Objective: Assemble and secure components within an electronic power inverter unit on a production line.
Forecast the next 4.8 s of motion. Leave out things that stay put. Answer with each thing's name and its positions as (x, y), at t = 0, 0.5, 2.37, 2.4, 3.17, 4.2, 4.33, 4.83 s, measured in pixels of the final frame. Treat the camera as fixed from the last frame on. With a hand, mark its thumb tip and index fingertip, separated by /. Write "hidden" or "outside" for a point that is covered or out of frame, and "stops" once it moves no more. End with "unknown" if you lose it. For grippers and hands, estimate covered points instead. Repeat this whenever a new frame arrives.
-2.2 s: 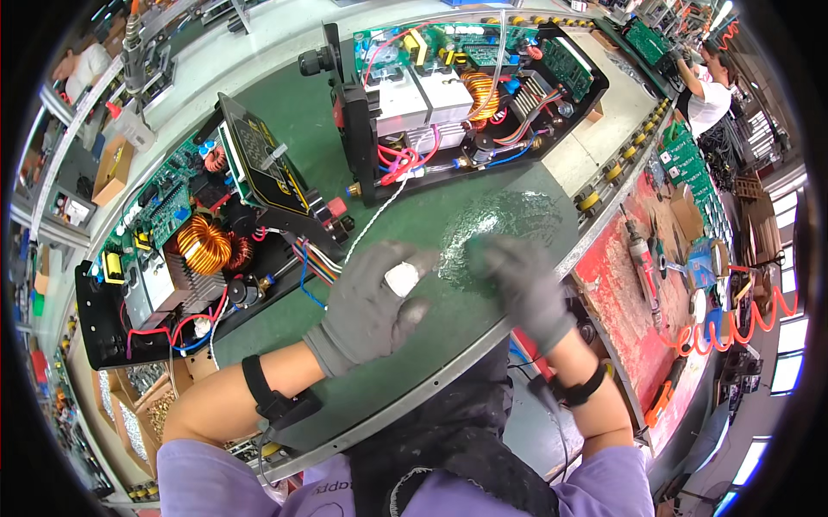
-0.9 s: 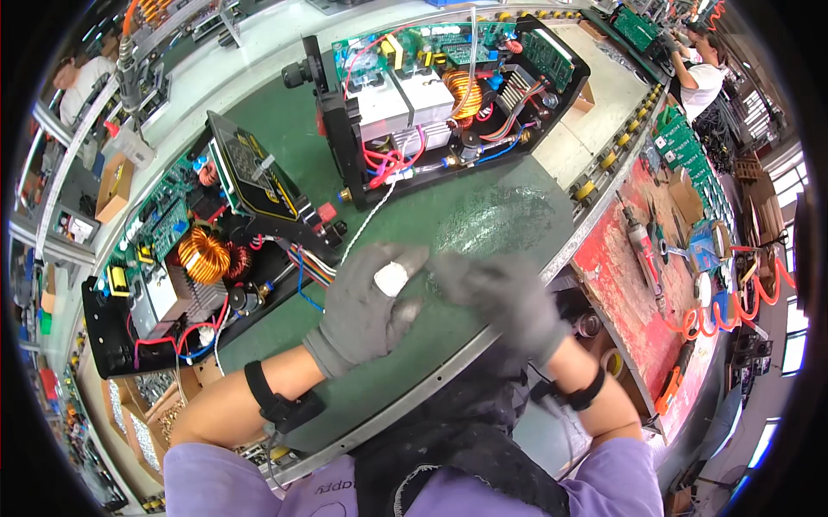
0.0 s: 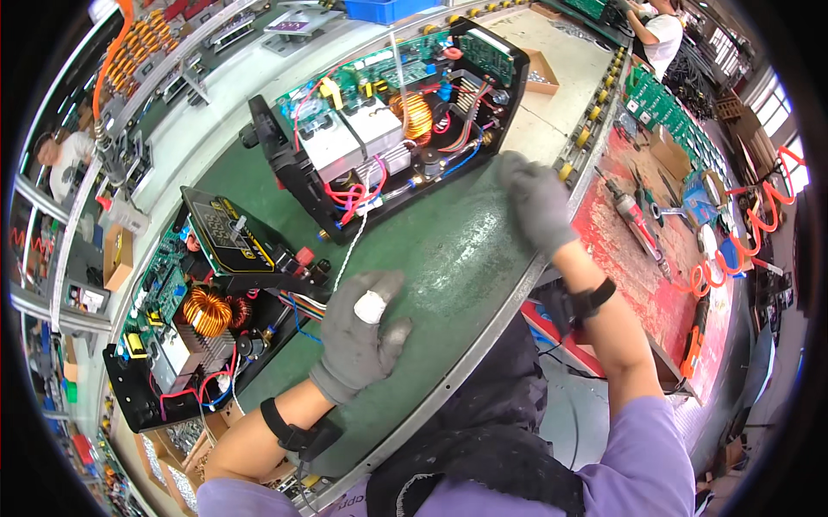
grey wiping cloth: (510, 172) (398, 312) (731, 268) (729, 272) hidden hidden hidden hidden
open black inverter unit: (207, 310) (207, 310) (207, 310) (207, 310) (207, 310) (207, 310) (207, 310) (197, 329)
left hand: (400, 322)/(392, 280) (396, 322)/(377, 276) (377, 331)/(366, 288) (379, 332)/(367, 289) (365, 359)/(362, 325) (420, 276)/(409, 261) (355, 333)/(341, 313) (292, 321)/(279, 317)
right hand: (511, 196)/(498, 186) (429, 317)/(415, 303) (727, 280)/(736, 268) (719, 273)/(729, 261) (565, 274)/(571, 246) (477, 148)/(471, 142) (482, 146)/(479, 140) (469, 148)/(471, 147)

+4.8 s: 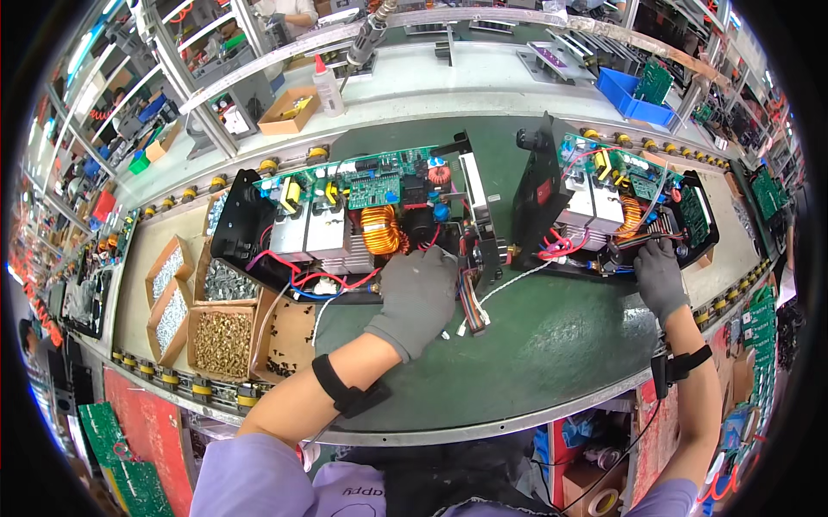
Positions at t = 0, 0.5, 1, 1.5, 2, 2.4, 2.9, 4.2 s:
green-handled pliers: (709, 395) (709, 395) (709, 395) (709, 395) (709, 395) (709, 395) (709, 395) (624, 332)
open black inverter unit: (611, 204) (611, 212) (611, 211) (614, 209) (606, 213) (601, 209) (580, 198) (560, 211)
left hand: (449, 284)/(441, 273) (447, 281)/(437, 276) (444, 282)/(438, 273) (452, 282)/(443, 277) (439, 283)/(431, 279) (472, 319)/(469, 300) (631, 276)/(625, 253) (603, 267)/(602, 259)
right hand: (641, 267)/(642, 268) (640, 273)/(640, 271) (639, 273)/(638, 269) (639, 273)/(639, 269) (635, 266)/(637, 261) (622, 318)/(622, 304) (684, 408)/(685, 409) (618, 355)/(607, 354)

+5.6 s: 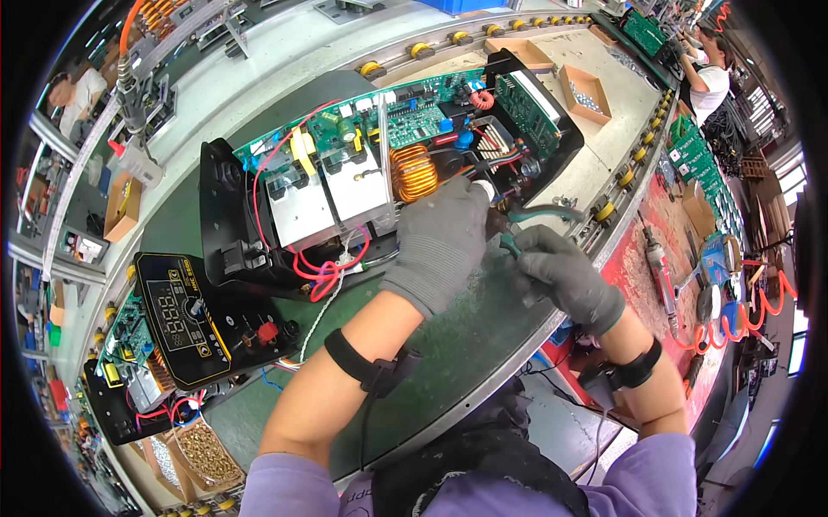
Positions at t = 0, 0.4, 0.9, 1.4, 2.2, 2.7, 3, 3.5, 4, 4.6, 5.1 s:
green-handled pliers: (515, 226) (550, 280) (564, 285) (561, 326) (518, 256) (518, 250) (519, 245) (515, 250) (515, 260) (566, 298) (593, 340)
open black inverter unit: (386, 174) (377, 173) (360, 172) (400, 177) (384, 177) (387, 177) (379, 179) (383, 179) (382, 180) (383, 177) (387, 168)
left hand: (474, 213)/(470, 202) (479, 210)/(468, 194) (469, 213)/(455, 195) (574, 289)/(577, 279) (461, 227)/(464, 208) (468, 230)/(469, 210) (462, 229)/(463, 210) (462, 231)/(462, 213) (464, 231)/(465, 217) (483, 208)/(478, 196) (484, 194)/(479, 196)
right hand: (519, 263)/(511, 255) (542, 324)/(543, 302) (562, 303)/(586, 270) (539, 340)/(550, 302) (513, 273)/(505, 279) (523, 251)/(512, 268) (520, 235)/(514, 264) (514, 269)/(508, 280) (517, 266)/(510, 283) (583, 301)/(557, 316) (608, 362)/(572, 349)

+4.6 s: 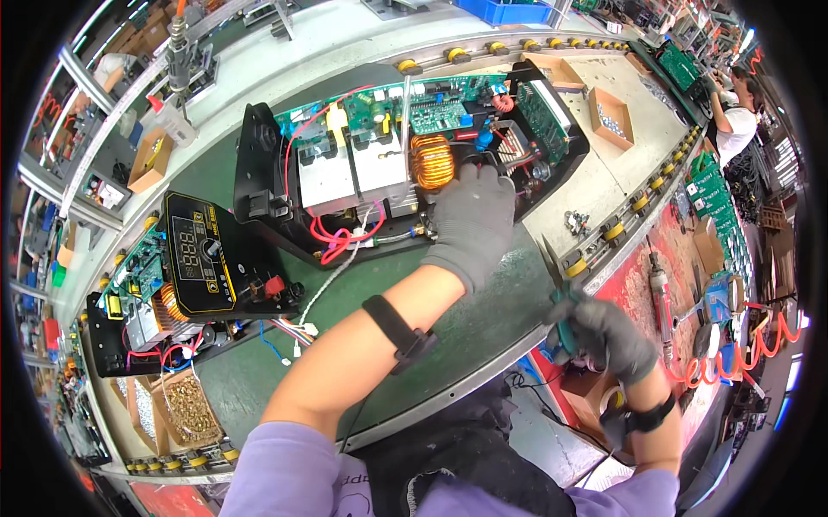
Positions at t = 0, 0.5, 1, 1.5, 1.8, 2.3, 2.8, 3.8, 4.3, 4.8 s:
green-handled pliers: (563, 300) (583, 344) (507, 359) (408, 307) (424, 287) (425, 264) (429, 264) (457, 292) (613, 231) (608, 194)
open black inverter unit: (408, 162) (412, 156) (430, 126) stops
open black inverter unit: (188, 287) (188, 287) (221, 260) (279, 220) (292, 212) (291, 214) (299, 215) (305, 205) (285, 212) (281, 215)
left hand: (497, 208)/(494, 196) (500, 197)/(495, 198) (361, 292)/(352, 279) (383, 302)/(380, 290) (396, 294)/(385, 288) (394, 288)/(391, 276) (397, 287)/(394, 270) (394, 267)/(392, 251) (392, 229)/(383, 227) (391, 238)/(381, 224)
right hand: (579, 308)/(553, 320) (596, 371)/(563, 356) (517, 415)/(496, 379) (424, 326)/(414, 313) (432, 312)/(432, 307) (427, 244)/(442, 282) (441, 248)/(453, 284) (478, 321)/(481, 325) (612, 225)/(596, 240) (604, 173)/(596, 191)

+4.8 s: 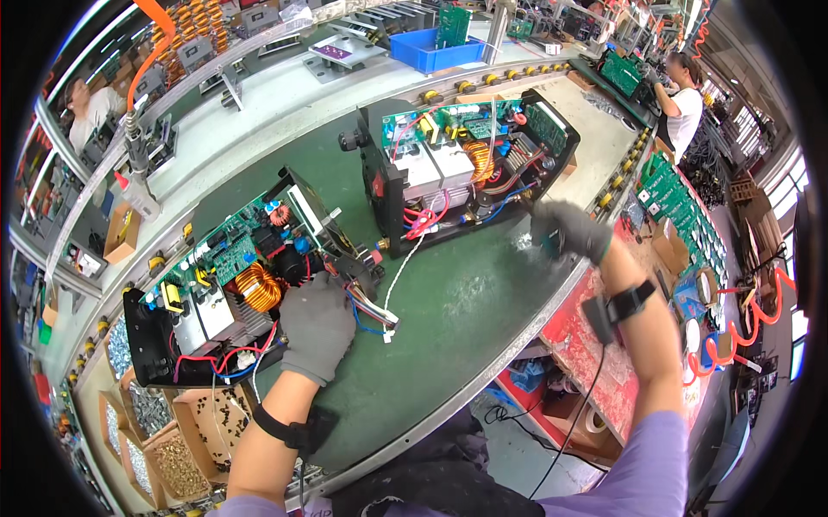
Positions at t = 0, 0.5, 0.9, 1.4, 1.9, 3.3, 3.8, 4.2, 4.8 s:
green-handled pliers: (543, 226) (602, 258) (610, 270) (626, 294) stops
open black inverter unit: (466, 165) (466, 165) (466, 165) (466, 165) (466, 165) (466, 165) (458, 156) (412, 183) (418, 187)
open black inverter unit: (246, 287) (254, 285) (247, 289) (249, 292) (271, 276) (352, 326) stops
green conveyor pallet: (395, 269) (395, 269) (395, 269) (395, 269) (395, 269) (395, 269) (395, 269) (395, 269) (330, 287)
left hand: (342, 300)/(333, 288) (348, 297)/(341, 295) (240, 410)/(204, 383) (243, 369)/(223, 343) (254, 364)/(237, 339) (351, 115)/(357, 87) (487, 117)/(464, 105) (463, 129)/(450, 119) (132, 229)/(133, 190)
right hand: (538, 207)/(533, 225) (596, 264)/(600, 252) (565, 299)/(574, 280) (380, 407)/(375, 367) (387, 282)/(400, 241) (577, 118)/(585, 106) (534, 125)/(534, 123) (504, 141)/(507, 141) (537, 332)/(551, 285)

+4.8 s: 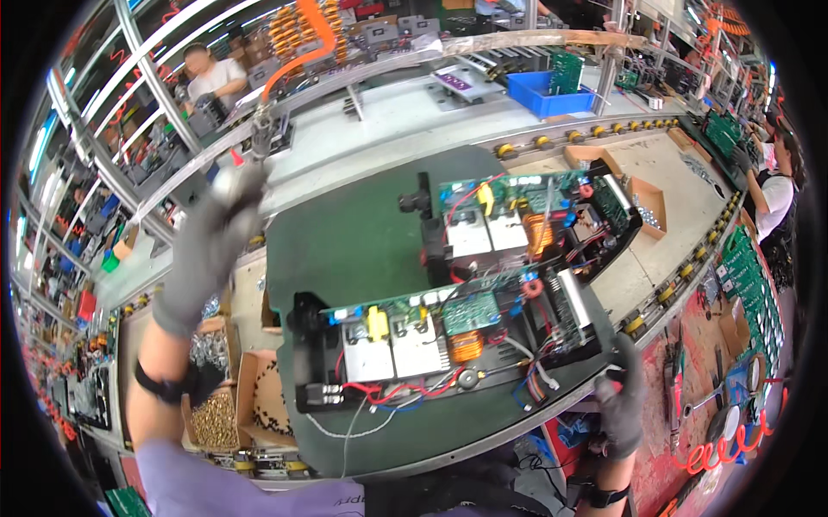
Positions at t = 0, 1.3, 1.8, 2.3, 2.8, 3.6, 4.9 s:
green conveyor pallet: (420, 304) (520, 229) hidden hidden hidden hidden (335, 436)
white conveyor pallet with parts: hidden (93, 402) (93, 402) (96, 397) (95, 399) (122, 413) (206, 408)
left hand: (258, 213)/(260, 177) (532, 347)/(530, 311) (137, 422)/(127, 420) (131, 443)/(117, 446) (128, 436)/(130, 447) (193, 444)/(187, 455) (208, 431)/(196, 408)
right hand: (600, 379)/(620, 340) (571, 388)/(558, 356) (367, 473)/(354, 442) (436, 457)/(408, 438) (449, 447)/(412, 431) (364, 463)/(352, 436) (263, 407)/(232, 380)

